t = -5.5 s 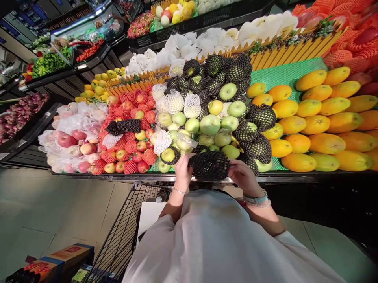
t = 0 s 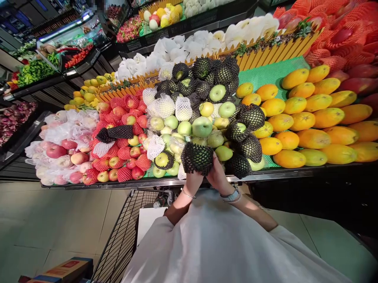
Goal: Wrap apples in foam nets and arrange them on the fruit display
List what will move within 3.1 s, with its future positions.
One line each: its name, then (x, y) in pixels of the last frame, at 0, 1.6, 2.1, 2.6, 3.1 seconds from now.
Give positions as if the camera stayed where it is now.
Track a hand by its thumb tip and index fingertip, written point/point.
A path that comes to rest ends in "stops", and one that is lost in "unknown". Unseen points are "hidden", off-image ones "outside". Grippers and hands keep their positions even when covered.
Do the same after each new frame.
black foam net: (197, 158) (230, 122) (220, 122) stops
green apple: (198, 157) (230, 122) (220, 122) stops
black foam net: (122, 132) (122, 132) (122, 132) (127, 128) (138, 126)
left hand: (207, 163)/(206, 156) (226, 129)/(232, 118) (150, 118)/(141, 110) (124, 128)/(114, 127) (137, 126)/(132, 121)
right hand: (213, 155)/(207, 146) (239, 161)/(235, 156) (216, 167)/(210, 167) (217, 162)/(214, 162) (210, 166)/(206, 167)

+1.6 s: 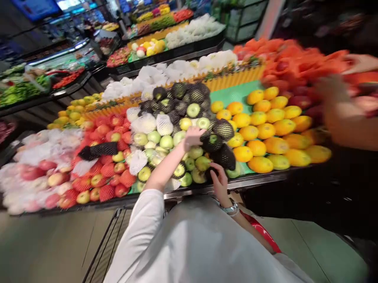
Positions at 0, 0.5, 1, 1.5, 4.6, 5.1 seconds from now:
black foam net: (206, 136) (198, 135) stops
green apple: (206, 136) (197, 136) stops
black foam net: (105, 149) (105, 149) (112, 145) (122, 143) (189, 167) (174, 167)
green apple: (203, 123) (203, 123) (203, 123) (203, 123) (198, 163) (177, 168)
left hand: (203, 142)/(206, 132) (134, 135)/(126, 129) (110, 146)/(99, 145) (121, 143)/(117, 139) unknown
right hand: (213, 171)/(210, 166) (194, 178)/(189, 179) (196, 173)/(194, 173) (189, 178)/(187, 179) (204, 169)/(198, 154) (184, 174)/(184, 164)

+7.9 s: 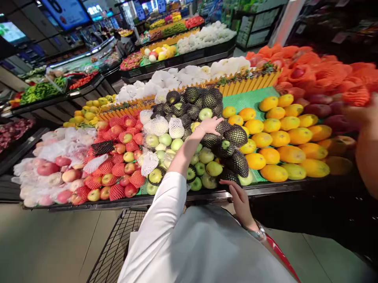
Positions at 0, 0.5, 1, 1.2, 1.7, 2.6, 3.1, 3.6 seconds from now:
white foam net: (149, 163) (156, 170) (165, 182) (177, 182) (191, 191) (198, 201) (181, 195) (167, 189)
left hand: (221, 125)/(219, 125) (162, 160)/(161, 154) (162, 181)/(159, 177) (171, 178)/(172, 180) (185, 181)/(183, 191) (188, 191)/(192, 203) unknown
right hand: (230, 186)/(221, 183) (227, 179)/(222, 178) (191, 187)/(188, 190) (191, 189)/(186, 187) (194, 190)/(190, 185) (194, 187)/(195, 188) (184, 169)/(178, 166) (169, 167)/(168, 159)

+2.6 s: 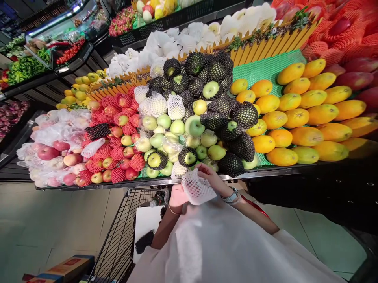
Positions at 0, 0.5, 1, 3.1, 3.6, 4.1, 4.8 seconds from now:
white foam net: (197, 187) (180, 180) (166, 174) (184, 157) (190, 158) (187, 167) (176, 148)
pale green apple in clear plastic: (171, 145) (171, 145) (169, 144) (185, 151) (191, 154) (187, 164) (176, 148)
right hand: (194, 173)/(194, 173) (183, 154)/(176, 151) (168, 151)/(166, 143) (206, 159)/(213, 147) (198, 160)/(198, 149) (197, 164)/(197, 147) (200, 161)/(196, 155)

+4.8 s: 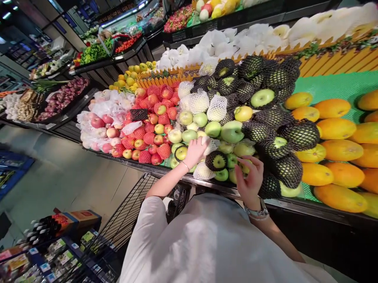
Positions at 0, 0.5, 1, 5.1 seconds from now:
black foam net: (139, 115) (140, 114) (139, 108) (188, 159)
light green apple: (189, 136) (189, 136) (189, 136) (190, 158)
left hand: (204, 154)/(207, 138) (146, 111)/(140, 111) (145, 102)/(137, 105) (182, 159)/(183, 151)
right hand: (238, 165)/(235, 158) (242, 169)/(239, 164) (252, 172)/(249, 170) (204, 153)/(204, 151)

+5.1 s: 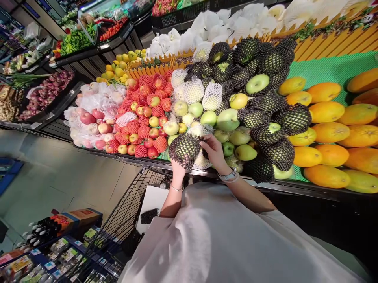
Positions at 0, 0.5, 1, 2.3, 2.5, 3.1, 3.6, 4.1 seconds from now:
black foam net: (185, 150) (205, 142) (193, 136) (186, 121) stops
light green apple: (186, 149) (205, 142) (193, 136) (186, 121) stops
white foam net: (126, 119) (126, 119) (126, 119) (132, 111) (147, 118) (200, 142) (192, 144) (195, 145)
left hand: (178, 151)/(179, 142) (194, 168)/(196, 164) (200, 143)/(185, 127) (132, 105)/(125, 114) unknown
right hand: (200, 142)/(200, 141) (211, 141)/(212, 133) (208, 150)/(210, 133) (202, 159)/(200, 159) (197, 156)/(195, 156) (193, 157)/(188, 154) (199, 154)/(202, 156) (197, 158)/(193, 153)

